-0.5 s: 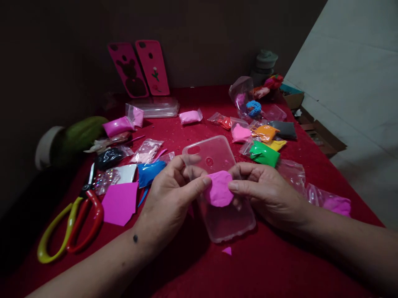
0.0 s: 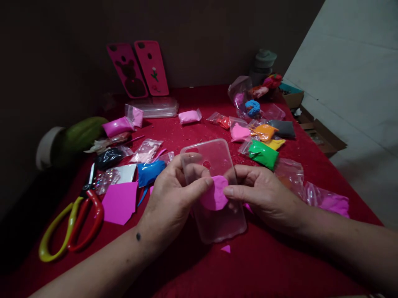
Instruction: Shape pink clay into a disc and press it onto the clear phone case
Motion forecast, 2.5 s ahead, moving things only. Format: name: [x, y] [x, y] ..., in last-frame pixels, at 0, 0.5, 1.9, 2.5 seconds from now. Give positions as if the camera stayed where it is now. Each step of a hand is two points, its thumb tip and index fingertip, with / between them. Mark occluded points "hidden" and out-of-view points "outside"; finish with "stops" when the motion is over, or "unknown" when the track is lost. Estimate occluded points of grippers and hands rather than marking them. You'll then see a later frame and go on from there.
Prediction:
pink clay disc: [215, 193] [216, 191] [220, 179] [218, 178]
clear phone case: [213, 191] [215, 190] [222, 180] [220, 179]
left hand: [216, 175]/[201, 160] [217, 173]/[201, 156] [218, 181]/[208, 161] [225, 185]/[214, 167]

